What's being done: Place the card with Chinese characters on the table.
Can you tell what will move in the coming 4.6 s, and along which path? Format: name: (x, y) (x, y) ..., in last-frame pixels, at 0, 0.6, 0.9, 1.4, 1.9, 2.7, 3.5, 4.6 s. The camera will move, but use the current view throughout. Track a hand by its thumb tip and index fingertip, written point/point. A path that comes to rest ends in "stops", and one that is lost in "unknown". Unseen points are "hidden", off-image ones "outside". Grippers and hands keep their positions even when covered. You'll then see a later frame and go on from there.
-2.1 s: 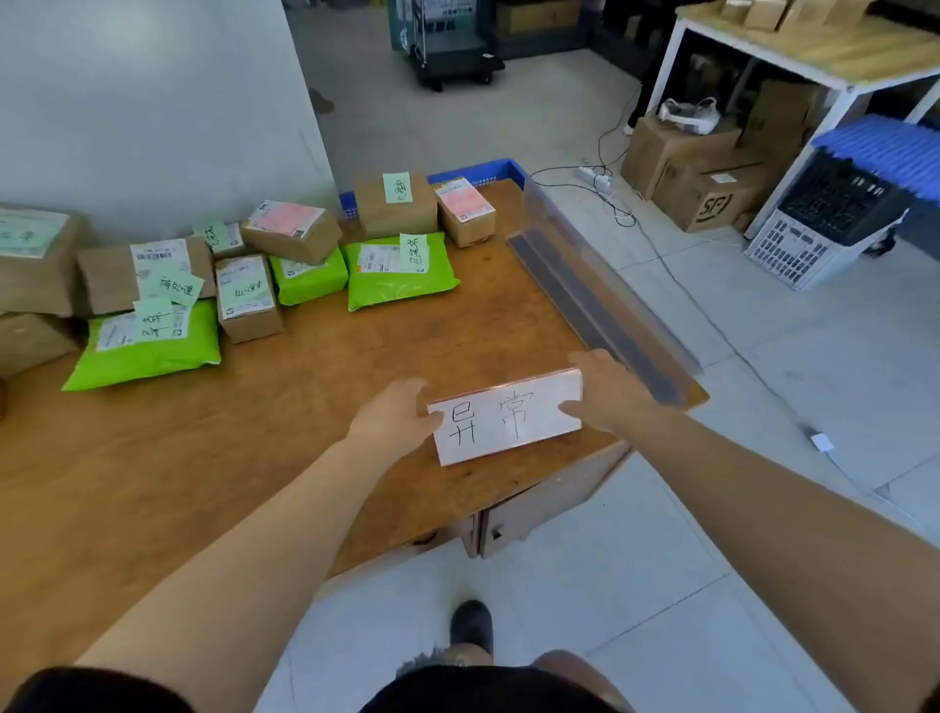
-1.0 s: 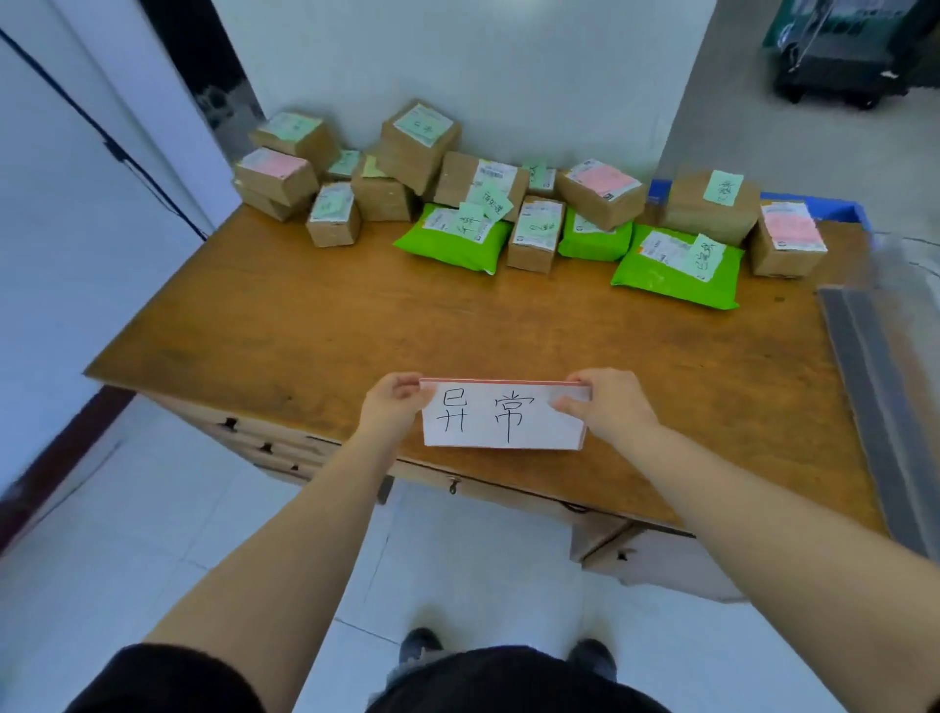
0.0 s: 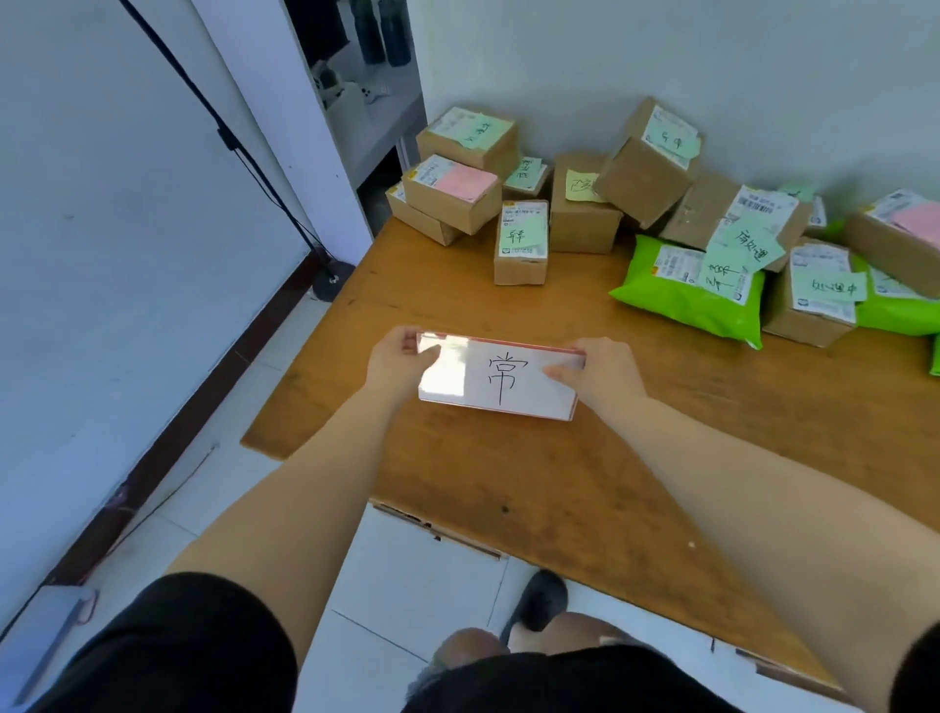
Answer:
white sign card reading 异常: (498, 376) (485, 324) (435, 308) (361, 383) (367, 417) (335, 404) stops
white sign card reading 已完成: hidden (451, 340) (451, 340) (451, 340) (451, 340) (466, 328) (554, 355) (620, 508)
left hand: (435, 345)/(424, 331) (426, 288)/(422, 277) (370, 269)/(367, 258) (298, 352)/(298, 343) (308, 381)/(311, 374) (452, 316)/(462, 284) (536, 316)/(538, 306) (510, 355)/(508, 319)
right hand: (546, 364)/(574, 341) (512, 303)/(543, 288) (460, 295)/(490, 277) (375, 379)/(412, 359) (387, 415)/(418, 409) (488, 325)/(514, 293) (601, 328)/(606, 318) (597, 392)/(608, 362)

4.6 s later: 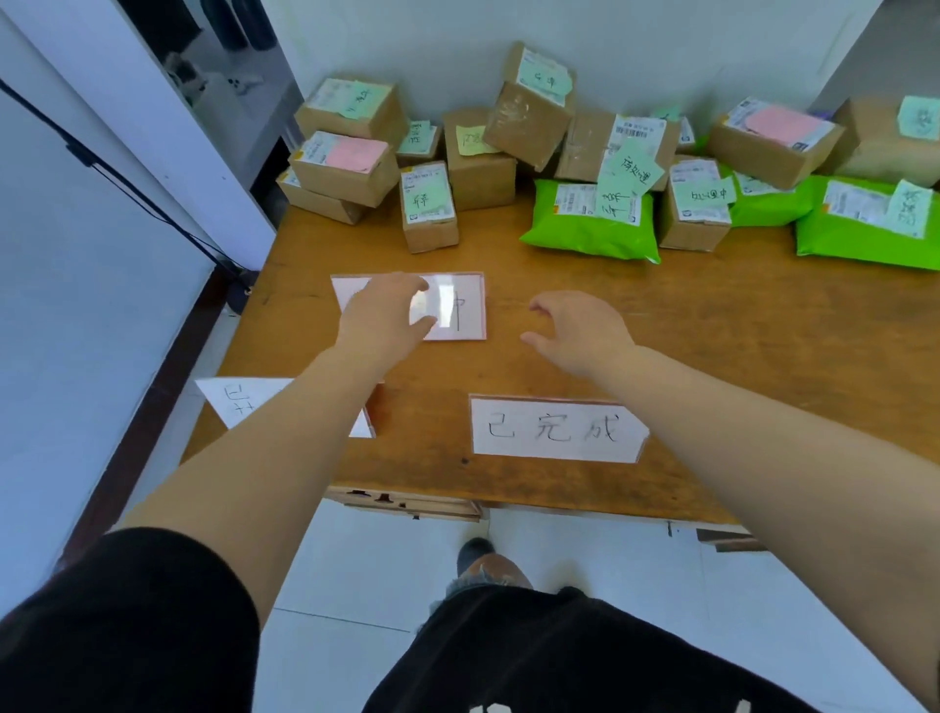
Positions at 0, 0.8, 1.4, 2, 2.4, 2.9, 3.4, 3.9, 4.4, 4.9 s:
white sign card reading 处理中: (426, 306) (469, 302) (744, 341) (868, 453) (882, 454) stops
white sign card reading 待处理: hidden hidden (486, 308) (486, 308) (486, 308) (486, 308) (485, 310) (622, 285) outside outside
left hand: (434, 311)/(425, 278) (452, 283)/(447, 265) (720, 318)/(711, 293) (813, 417)/(801, 402) (834, 378)/(786, 357) (545, 291)/(515, 258) (461, 294)/(455, 275) (624, 261)/(611, 245) outside outside/(919, 418)
right hand: (522, 328)/(527, 299) (511, 283)/(507, 269) (809, 327)/(796, 308) outside/(917, 413) (907, 415)/(889, 375) (640, 321)/(634, 285) (512, 299)/(508, 275) (647, 266)/(643, 244) outside outside

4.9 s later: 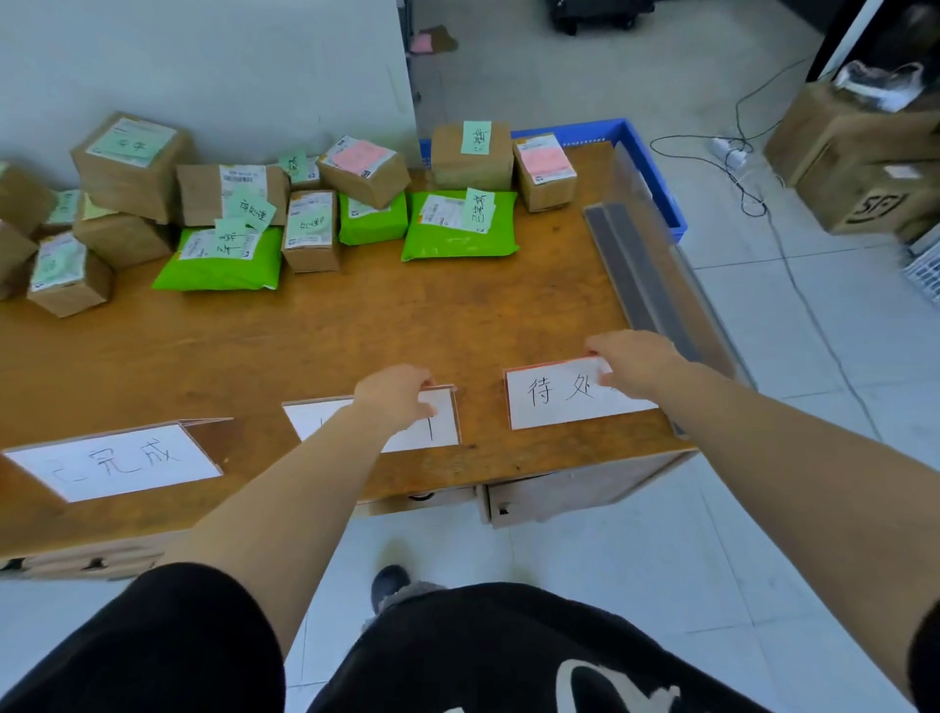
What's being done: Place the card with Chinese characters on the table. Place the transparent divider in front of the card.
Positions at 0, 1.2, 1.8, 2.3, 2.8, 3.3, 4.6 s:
transparent divider with dark strip: (658, 287) (670, 307) (673, 309) (672, 310) (670, 311) (668, 314) (787, 170)
left hand: (435, 402)/(427, 383) (720, 324)/(700, 305) (732, 341)/(697, 311) (727, 338)/(694, 321) (731, 341)/(695, 335) (733, 339)/(712, 344) (887, 192)/(838, 225)
right hand: (596, 375)/(590, 357) (709, 317)/(705, 314) (714, 318)/(700, 325) (727, 317)/(709, 319) (712, 326)/(696, 329) (707, 443)/(700, 385) outside/(912, 233)

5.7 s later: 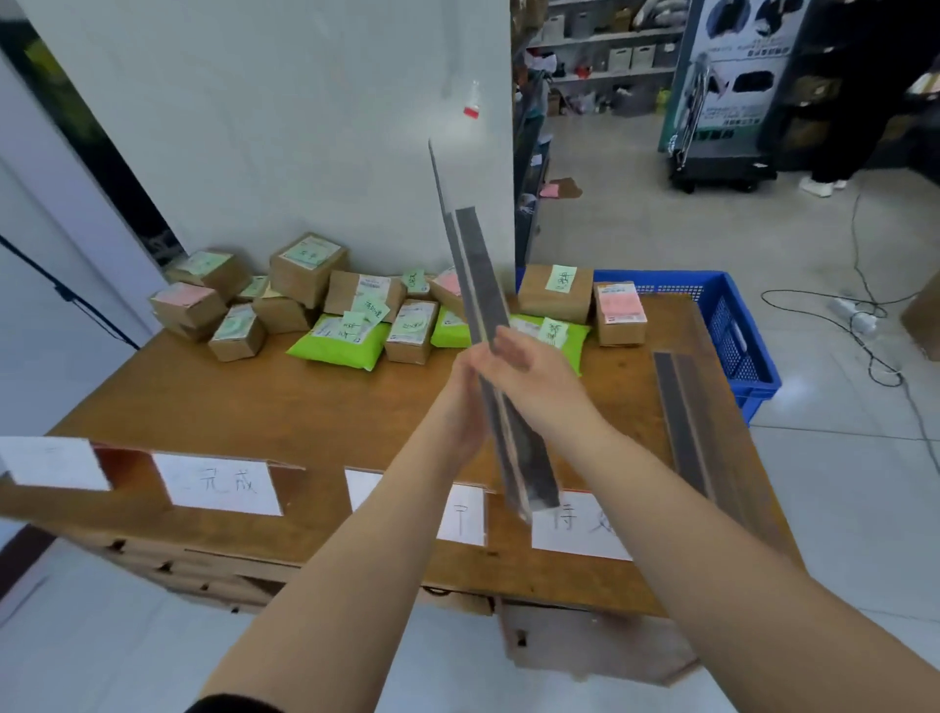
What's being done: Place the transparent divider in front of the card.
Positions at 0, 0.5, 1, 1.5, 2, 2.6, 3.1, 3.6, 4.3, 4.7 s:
transparent divider with dark strip: (496, 360) (428, 377) (449, 368) (497, 387) (513, 448) (508, 502) (519, 506) (521, 490) (519, 450) (519, 450)
transparent divider with dark strip: (489, 360) (349, 366) (382, 359) (344, 361) (357, 389) (382, 407) (398, 408) (401, 413) (355, 405) (248, 413)
transparent divider with dark strip: (489, 360) (396, 372) (415, 365) (399, 367) (414, 393) (432, 409) (439, 411) (439, 415) (406, 409) (324, 413)
left hand: (484, 333)/(498, 333) (406, 355)/(438, 380) (407, 344)/(442, 358) (403, 358)/(403, 338) (426, 377)/(428, 355) (442, 389)/(449, 366) (449, 390)/(443, 371) (440, 393)/(439, 373) (410, 393)/(414, 374) (327, 430)/(335, 394)
right hand: (468, 351)/(464, 334) (381, 386)/(377, 363) (444, 384)/(412, 361) (483, 371)/(475, 378) (495, 438)/(495, 451) (500, 498)/(483, 517) (518, 515)/(519, 506) (506, 506)/(508, 495) (450, 396)/(469, 382) (331, 378)/(338, 393)

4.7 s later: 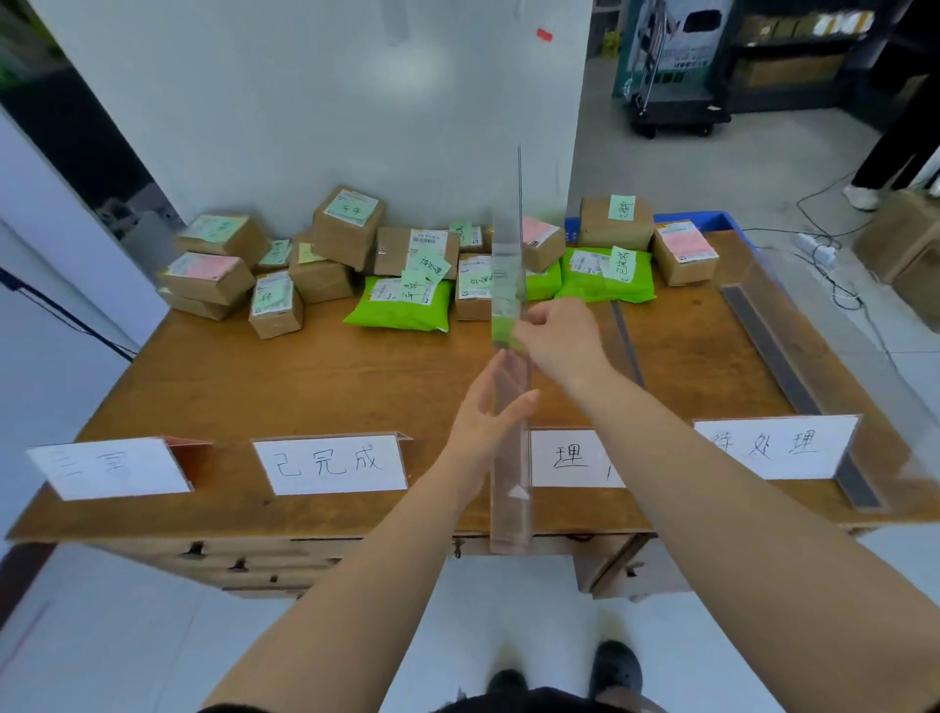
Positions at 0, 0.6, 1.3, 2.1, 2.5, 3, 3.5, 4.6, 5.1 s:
transparent divider with dark strip: (511, 368) (439, 433) (392, 434) (454, 445) (475, 435) (478, 403) stops
transparent divider with dark strip: (511, 368) (405, 430) (343, 440) (366, 394) (375, 381) (354, 368) (259, 376) (279, 427) (287, 393)
left hand: (543, 382)/(505, 348) (422, 441)/(377, 421) (309, 454)/(302, 428) (327, 390)/(325, 371) (348, 367)/(344, 350) (327, 344)/(331, 341) (197, 348)/(191, 328) (222, 389)/(230, 374) (364, 352)/(373, 330)
right hand: (515, 329)/(518, 346) (410, 391)/(405, 396) (384, 377)/(370, 387) (446, 386)/(443, 397) (452, 392)/(457, 398) (313, 277)/(335, 297) (200, 316)/(200, 332) (218, 363)/(249, 368) (401, 324)/(411, 302)

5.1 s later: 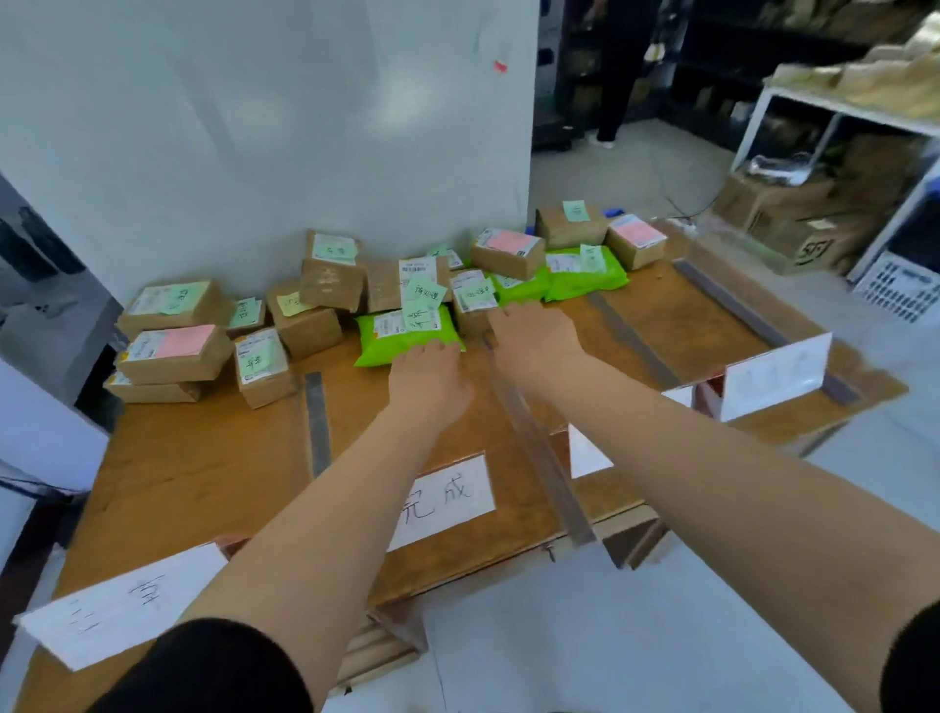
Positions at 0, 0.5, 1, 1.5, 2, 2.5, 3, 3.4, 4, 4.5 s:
transparent divider with dark strip: (764, 316) (764, 316) (764, 316) (792, 316) (830, 282) (761, 258) (646, 383) (608, 397) (565, 346) (605, 333)
transparent divider with dark strip: hidden hidden hidden (817, 304) (869, 268) (827, 242) (713, 383) (663, 408) (556, 363) (520, 340)
left hand: (461, 373)/(454, 352) (753, 333)/(743, 305) (836, 297)/(827, 277) (832, 306)/(810, 293) (863, 286)/(825, 278) (800, 283)/(772, 278) (708, 432)/(677, 416) (652, 452)/(624, 440) (557, 370)/(549, 372) (521, 356)/(507, 343)
right hand: (499, 335)/(495, 315) (822, 326)/(814, 304) (881, 296)/(876, 281) (850, 308)/(835, 311) (894, 260)/(911, 265) (895, 222)/(906, 242) (764, 333)/(737, 350) (706, 347)/(702, 366) (615, 287)/(617, 308) (628, 248)/(616, 249)

